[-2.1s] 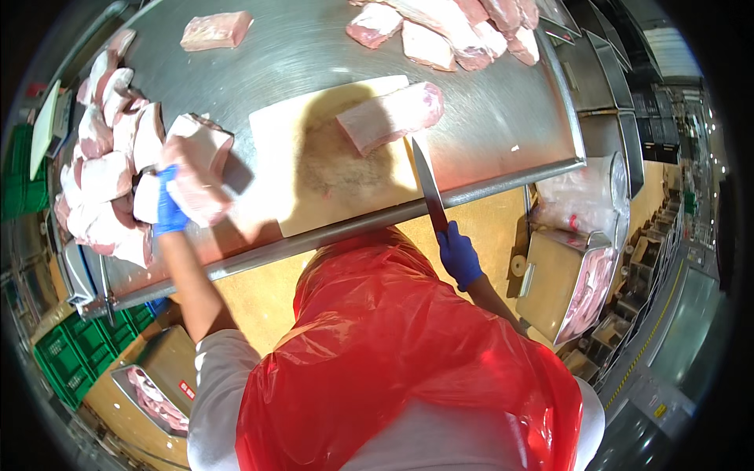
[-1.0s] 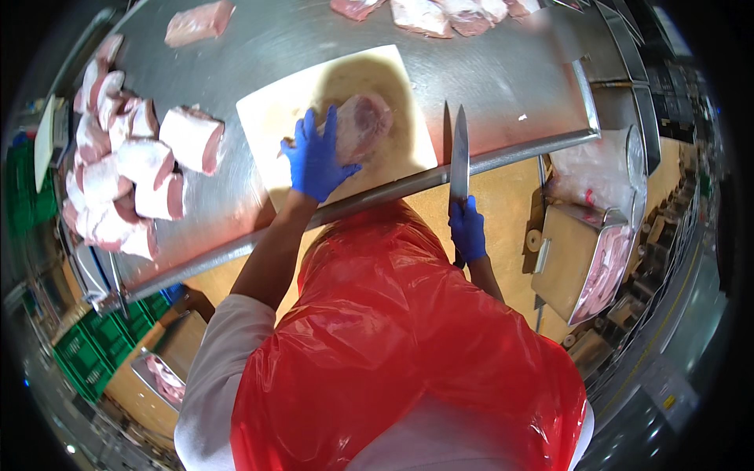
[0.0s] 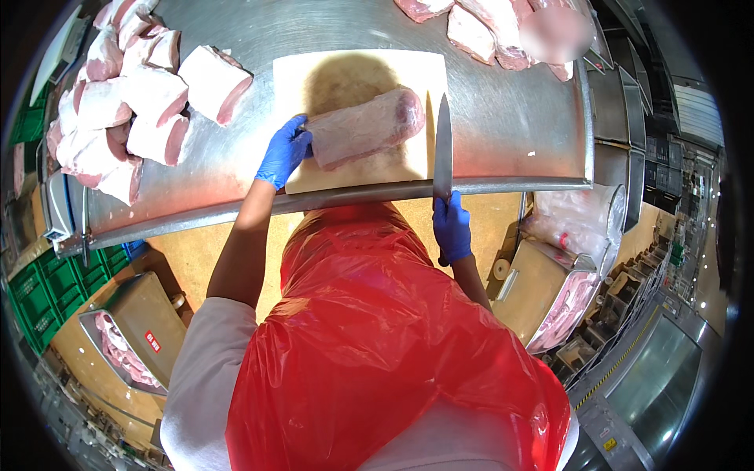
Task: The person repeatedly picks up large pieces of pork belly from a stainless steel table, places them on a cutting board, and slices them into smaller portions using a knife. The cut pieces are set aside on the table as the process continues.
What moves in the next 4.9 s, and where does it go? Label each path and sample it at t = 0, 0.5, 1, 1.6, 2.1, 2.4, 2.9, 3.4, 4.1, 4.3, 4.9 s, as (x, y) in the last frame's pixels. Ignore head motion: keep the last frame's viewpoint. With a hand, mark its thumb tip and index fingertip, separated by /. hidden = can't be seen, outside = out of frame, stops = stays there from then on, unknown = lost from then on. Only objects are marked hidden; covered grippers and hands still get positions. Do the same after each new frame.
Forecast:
large black-handled knife: (443, 162) (446, 141) (465, 153) (436, 127) (467, 161) (415, 149) (387, 130) (369, 91) (441, 159) (449, 149) (438, 117)
medium pork loin section: (365, 127) (364, 126) (277, 117) (179, 124) (348, 121) (343, 126) (350, 124) (342, 117) (193, 128) (149, 94) (131, 135)
small pork end piece: hidden hidden hidden hidden hidden hidden hidden (387, 107) (387, 107) (387, 107) (300, 128)
left hand: (310, 136)/(305, 118) (379, 150)/(370, 102) (251, 113)/(269, 97) (156, 142)/(171, 110) (326, 151)/(303, 94) (287, 131)/(267, 96) (372, 144)/(354, 91) (356, 134)/(345, 93) (149, 126)/(166, 107) (174, 77)/(170, 84) (301, 125)/(305, 121)
right hand: (437, 200)/(446, 196) (441, 176)/(446, 180) (454, 189)/(454, 188) (434, 161)/(437, 163) (456, 198)/(462, 200) (415, 191)/(419, 190) (394, 183)/(401, 175) (387, 138)/(388, 128) (435, 197)/(439, 201) (446, 183)/(451, 189) (436, 153)/(440, 158)

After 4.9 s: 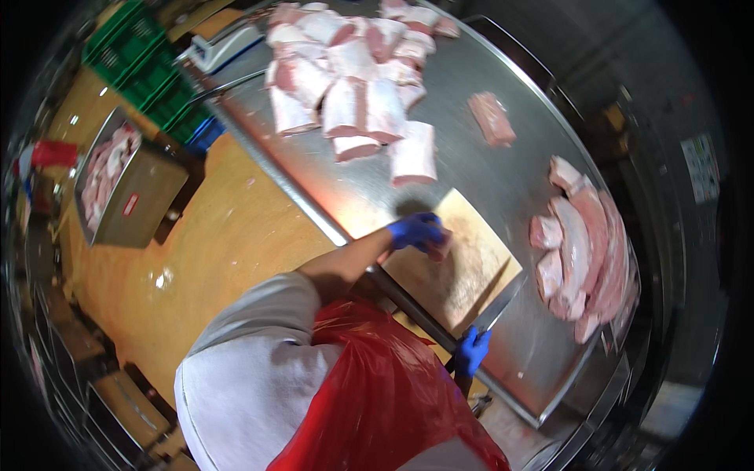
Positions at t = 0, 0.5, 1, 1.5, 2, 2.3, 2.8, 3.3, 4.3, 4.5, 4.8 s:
large black-handled knife: (495, 310) (489, 259) (491, 371) (451, 425) (463, 414) (495, 395) (499, 375) (494, 367) (532, 284) (510, 271) (498, 287)
long fat-covered pork loin: (574, 250) (574, 250) (574, 250) (564, 260) (562, 268) (574, 206) (509, 277) (464, 276) (468, 265) (464, 259) (478, 270)
left hand: (440, 242)/(440, 242) (121, 173)/(129, 171) (497, 228)/(504, 217) (565, 277)/(576, 283) (565, 266)/(579, 264) (582, 214)/(597, 191) (516, 282)/(546, 265) (414, 244)/(421, 207) (446, 237)/(437, 240) (453, 241)/(444, 246) (500, 235)/(496, 233)
right hand: (474, 329)/(473, 334) (474, 284)/(483, 279) (469, 378)/(469, 382) (435, 420)/(433, 422) (447, 411)/(443, 413) (474, 398)/(470, 401) (480, 380)/(478, 381) (474, 374)/(472, 374) (521, 299)/(520, 298) (505, 285)/(502, 285) (488, 303)/(481, 298)

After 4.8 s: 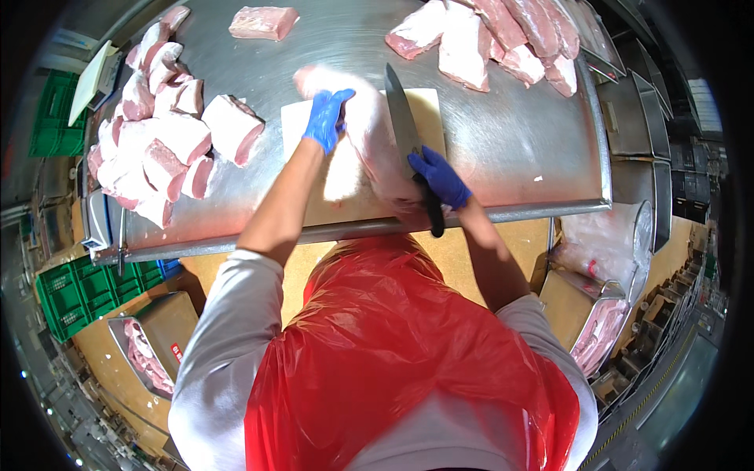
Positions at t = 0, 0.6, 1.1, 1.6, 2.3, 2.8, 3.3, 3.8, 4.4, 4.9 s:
large black-handled knife: (405, 132) (487, 168) (481, 163) (433, 157) (399, 146) (409, 193) (390, 175) (421, 193) (471, 176) (507, 207)
long fat-covered pork loin: (371, 139) (379, 123) (397, 144) (403, 155) (400, 157) (401, 159) (443, 146) (443, 146) (443, 146) (431, 133)
thick pork end chunk: hidden hidden hidden hidden hidden hidden (357, 170) (286, 191) hidden hidden
left hand: (353, 92)/(353, 93) (408, 126)/(384, 77) (415, 162)/(407, 114) (336, 204)/(330, 154) (365, 189)/(343, 144) (377, 186)/(362, 142) (347, 173)/(342, 150) (228, 197)/(261, 168) (263, 97)/(241, 82) (421, 147)/(422, 109)
right hand: (409, 156)/(403, 157) (481, 184)/(469, 181) (477, 181)/(467, 168) (428, 189)/(432, 188) (408, 187)/(413, 184) (427, 238)/(429, 231) (410, 214)/(411, 201) (430, 235)/(439, 229) (458, 208)/(465, 207) (489, 233)/(491, 238)

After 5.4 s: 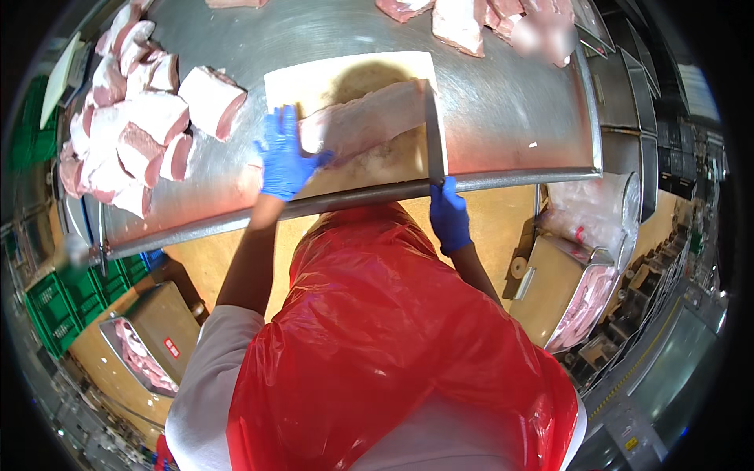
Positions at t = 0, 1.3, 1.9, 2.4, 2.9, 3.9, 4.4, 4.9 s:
large black-handled knife: (435, 147) (396, 152) (457, 145) (480, 125) (410, 102) (519, 219) (513, 233) (518, 242)
long fat-covered pork loin: (359, 122) (339, 107) (106, 134) (81, 127) (81, 127) hidden hidden hidden
short pork end piece: hidden (403, 109) (403, 109) (410, 100) (161, 254) hidden hidden hidden
left hand: (330, 155)/(291, 108) (342, 117)/(323, 91) (66, 170)/(81, 145) (427, 95)/(426, 81) (158, 269)/(161, 265) (420, 20)/outside outside outside
right hand: (433, 187)/(440, 187) (421, 195)/(421, 185) (450, 187)/(458, 179) (467, 161)/(472, 161) (409, 130)/(414, 127) (501, 240)/(504, 242) (495, 247)/(494, 252) (497, 251)/(498, 254)

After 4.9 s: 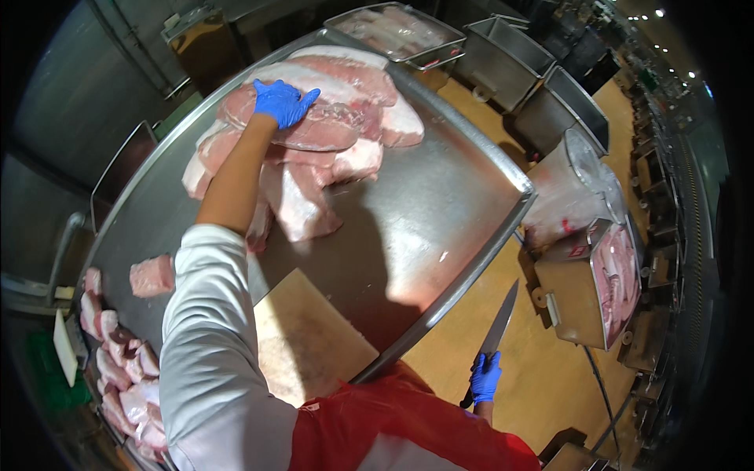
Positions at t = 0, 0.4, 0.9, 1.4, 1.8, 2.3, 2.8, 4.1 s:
large black-handled knife: (496, 332) (481, 303) (476, 314) (431, 321) (382, 314) (326, 349) (358, 339) (292, 347)
long pink pork loin: (295, 120) (223, 194) (210, 292) (299, 376) (291, 364) (290, 360) (271, 349) (273, 341)
left hand: (316, 96)/(291, 105) (234, 209)/(199, 195) (214, 286)/(213, 270) (286, 346)/(294, 328) (253, 383)/(256, 380) (258, 291)/(259, 283) (252, 377)/(220, 348) (266, 352)/(245, 335)
right hand: (480, 355)/(484, 355) (475, 330)/(479, 330) (469, 337)/(473, 337) (427, 349)/(428, 347) (387, 346)/(389, 339) (337, 365)/(329, 361) (376, 365)/(380, 359) (321, 371)/(317, 364)

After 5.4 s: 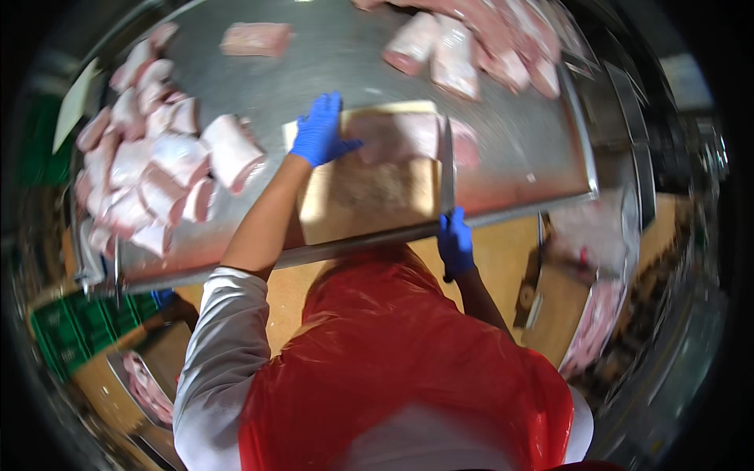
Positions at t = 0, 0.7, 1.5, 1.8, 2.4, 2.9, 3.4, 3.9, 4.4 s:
large black-handled knife: (448, 183) (411, 198) (396, 195) (430, 236) (442, 185) (478, 201) (462, 198) (493, 230) (516, 268)
long pink pork loin: (410, 138) (398, 166) (342, 172) (264, 179) (26, 205) (26, 205) (26, 205) hidden hidden
pink pork end chunk: hidden hidden (408, 160) (408, 160) (408, 160) (412, 153) (147, 106) hidden hidden
left hand: (350, 137)/(327, 91) (364, 207)/(350, 145) (354, 175)/(343, 143) (263, 160)/(273, 147) (197, 110)/(195, 104) (413, 152)/(408, 134) (132, 120)/(151, 94) (400, 95)/(393, 67) (434, 12)/outside
right hand: (442, 218)/(449, 218) (425, 249)/(431, 243) (405, 220)/(407, 208) (447, 279)/(451, 268) (443, 224)/(449, 225) (468, 234)/(471, 234) (458, 231)/(460, 229) (480, 259)/(485, 262) (495, 286)/(497, 290)

